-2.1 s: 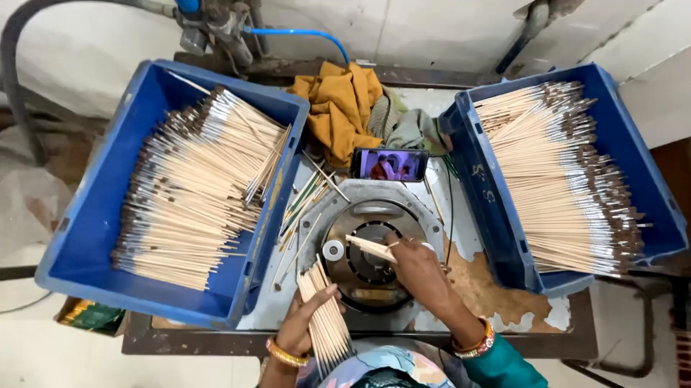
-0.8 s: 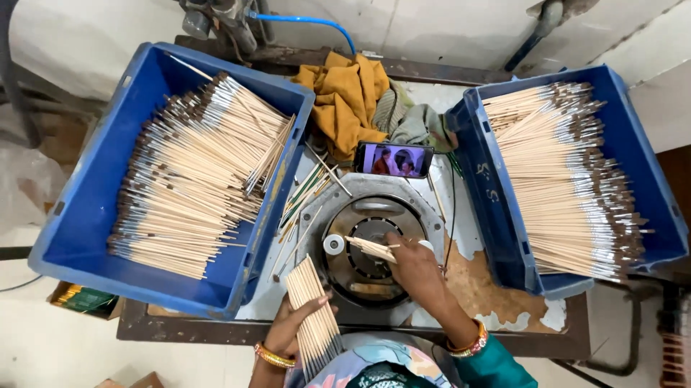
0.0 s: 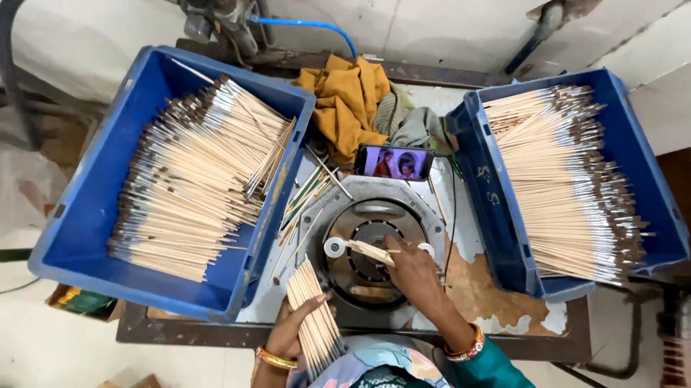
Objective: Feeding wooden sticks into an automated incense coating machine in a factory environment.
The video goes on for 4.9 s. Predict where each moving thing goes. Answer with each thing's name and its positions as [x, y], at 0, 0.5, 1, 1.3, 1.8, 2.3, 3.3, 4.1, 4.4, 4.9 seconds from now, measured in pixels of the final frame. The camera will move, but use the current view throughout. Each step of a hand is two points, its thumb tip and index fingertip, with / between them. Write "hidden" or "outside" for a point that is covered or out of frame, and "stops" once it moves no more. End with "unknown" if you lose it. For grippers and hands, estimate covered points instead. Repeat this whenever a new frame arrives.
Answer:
bundle of wooden-handled paintbrushes: [315, 318] [330, 309] [315, 319] [328, 310] [319, 317] [323, 317] [318, 320] [316, 319] [336, 310] [318, 320]
bundle of wooden-handled paintbrushes: [385, 257] [394, 285] [386, 256] [395, 283] [390, 260] [391, 259] [386, 258] [387, 258] [378, 299] [386, 259]
left hand: [320, 300]/[320, 294] [351, 306]/[343, 283] [327, 308]/[320, 296] [350, 304]/[342, 280] [332, 310]/[325, 291] [328, 294]/[330, 288] [326, 306]/[322, 293] [326, 307]/[324, 295] [360, 309]/[357, 281] [327, 307]/[323, 295]
right hand: [393, 263]/[389, 244] [377, 303]/[377, 293] [388, 267]/[382, 251] [384, 300]/[384, 291] [387, 270]/[379, 248] [401, 259]/[391, 238] [392, 263]/[383, 246] [393, 266]/[384, 246] [369, 306]/[370, 292] [389, 265]/[383, 250]

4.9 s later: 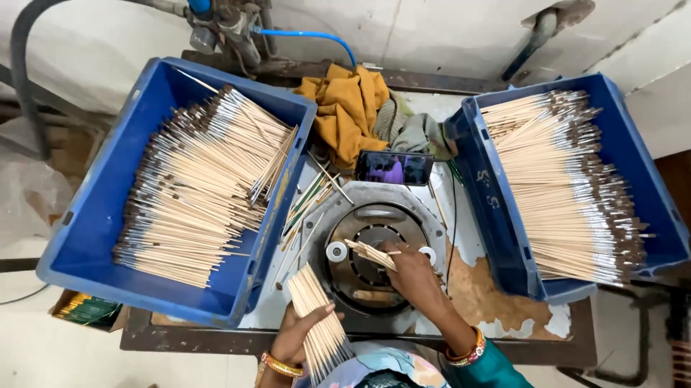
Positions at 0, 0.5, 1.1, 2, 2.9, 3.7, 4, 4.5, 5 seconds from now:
bundle of wooden-handled paintbrushes: [320, 322] [329, 321] [337, 309] [329, 304] [333, 313] [342, 312] [346, 313] [348, 315] [339, 317]
bundle of wooden-handled paintbrushes: [387, 261] [393, 261] [381, 300] [413, 265] [397, 261] [401, 279] [400, 275] [404, 273] [406, 277]
left hand: [328, 309]/[324, 297] [343, 303]/[334, 284] [359, 315]/[356, 279] [347, 300]/[345, 290] [350, 302]/[344, 290] [360, 309]/[359, 293] [366, 313]/[362, 292] [370, 318]/[367, 300] [356, 312]/[355, 295]
right hand: [390, 267]/[384, 252] [403, 264]/[400, 246] [369, 310]/[370, 300] [397, 291]/[393, 267] [405, 264]/[399, 244] [380, 283]/[384, 286] [378, 276]/[384, 278] [381, 275]/[390, 282] [383, 278]/[386, 278]

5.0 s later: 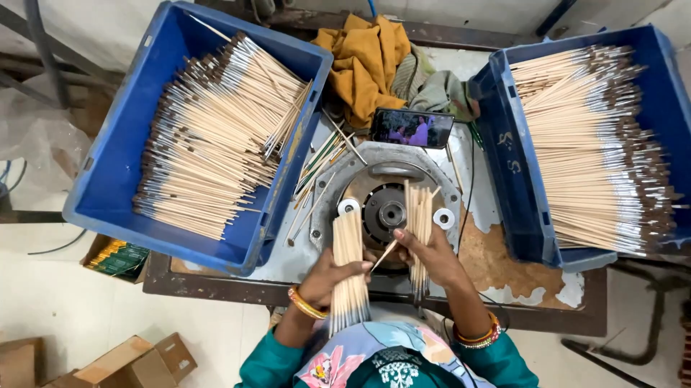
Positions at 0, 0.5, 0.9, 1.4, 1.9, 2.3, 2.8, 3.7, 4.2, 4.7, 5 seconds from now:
bundle of wooden-handled paintbrushes: [349, 269] [186, 199] [204, 216] stops
bundle of wooden-handled paintbrushes: [419, 235] [414, 269] [391, 272] [392, 264] [386, 276] [393, 272] [397, 271] [394, 279] [394, 281] [406, 285] [416, 282]
left hand: [366, 266]/[365, 250] [212, 191]/[218, 180] [284, 221]/[282, 195] [374, 280]/[384, 252] [396, 296]/[401, 282] [395, 289]/[403, 277] [397, 288]/[404, 273] [392, 297]/[395, 275] [395, 301]/[396, 278] [416, 323]/[424, 295] [378, 285]/[383, 264]
right hand: [395, 235]/[398, 236] [396, 285]/[399, 279] [394, 294]/[388, 257] [389, 283]/[384, 249] [380, 275]/[378, 248] [397, 271]/[390, 267] [396, 272]/[394, 265] [398, 281]/[399, 266] [397, 283]/[398, 268] [388, 320]/[375, 282] [417, 301]/[432, 256]

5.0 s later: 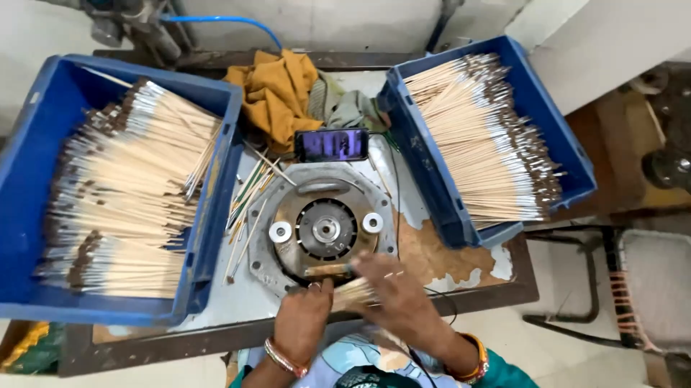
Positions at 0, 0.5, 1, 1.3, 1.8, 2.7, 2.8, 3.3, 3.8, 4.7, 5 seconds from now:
bundle of wooden-handled paintbrushes: [354, 291] [369, 286] [484, 153] hidden hidden hidden hidden hidden hidden hidden hidden
thick bundle of wooden-handled paintbrushes: hidden hidden hidden hidden [129, 198] [97, 234] [87, 238] [130, 218] [299, 316] [262, 304] [266, 310]
small bunch of wooden-handled paintbrushes: hidden hidden hidden hidden hidden hidden hidden hidden hidden [368, 208] [330, 219]
left hand: [324, 303]/[325, 282] [346, 296]/[346, 284] [286, 305]/[275, 296] [265, 293]/[258, 283] [142, 208]/[142, 180] [121, 227]/[122, 218] [116, 225]/[116, 220] [157, 212]/[139, 184] [313, 301]/[315, 276] [271, 281]/[262, 260] [267, 282]/[264, 269]
right hand: [354, 308]/[356, 261] [389, 282]/[365, 265] [450, 174]/[457, 134] [445, 165]/[443, 129] [486, 187]/[493, 182] [466, 192]/[466, 191] [466, 192]/[467, 191] [415, 192]/[418, 182] [264, 288]/[261, 282] [381, 200]/[372, 206] [328, 220]/[329, 218]

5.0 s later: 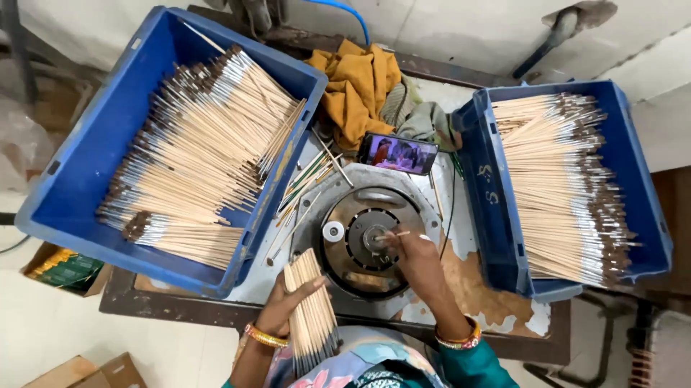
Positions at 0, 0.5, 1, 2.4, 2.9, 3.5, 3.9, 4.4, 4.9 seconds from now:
thick bundle of wooden-handled paintbrushes: [310, 309] [332, 300] [312, 308] [324, 299] [322, 307] [330, 303] [317, 308] [333, 294] [312, 309]
small bunch of wooden-handled paintbrushes: [395, 235] [357, 281] [389, 237] [429, 251] [402, 256] [366, 283] [387, 240] [356, 287] [381, 244]
left hand: [317, 282]/[314, 265] [348, 302]/[346, 269] [319, 290]/[312, 271] [341, 280]/[333, 261] [337, 297]/[330, 270] [352, 302]/[352, 280] [326, 292]/[320, 273] [353, 298]/[352, 271] [323, 297]/[317, 277]
right hand: [393, 236]/[393, 233] [358, 293]/[355, 267] [391, 249]/[393, 233] [415, 268]/[409, 249] [384, 249]/[378, 244] [366, 296]/[367, 282] [397, 251]/[395, 230] [365, 288]/[358, 263] [393, 251]/[388, 230]

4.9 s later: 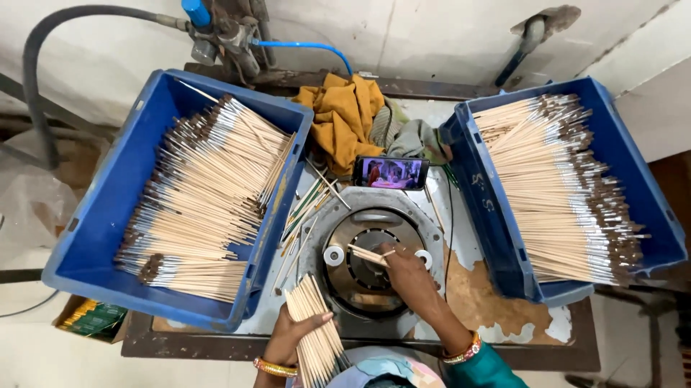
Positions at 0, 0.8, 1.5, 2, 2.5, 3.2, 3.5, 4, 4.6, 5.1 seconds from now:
thick bundle of wooden-handled paintbrushes: [316, 330] [313, 329] [317, 327] [330, 315] [323, 323] [300, 331] [299, 338] [311, 315] [322, 335] [314, 329]
small bunch of wooden-handled paintbrushes: [378, 259] [376, 256] [379, 257] [393, 279] [385, 264] [407, 256] [377, 255] [405, 307] [358, 309] [378, 255]
left hand: [326, 316]/[319, 298] [324, 314]/[315, 291] [322, 310]/[318, 297] [346, 302]/[339, 282] [336, 314]/[329, 292] [308, 309]/[302, 296] [304, 316]/[300, 295] [324, 295]/[310, 274] [343, 335]/[339, 306] [318, 307]/[316, 294]
right hand: [390, 264]/[383, 244] [390, 262]/[384, 246] [388, 268]/[386, 250] [384, 297]/[381, 285] [383, 270]/[374, 255] [416, 257]/[419, 243] [386, 263]/[381, 241] [389, 310]/[385, 317] [363, 317]/[354, 305] [388, 262]/[383, 245]

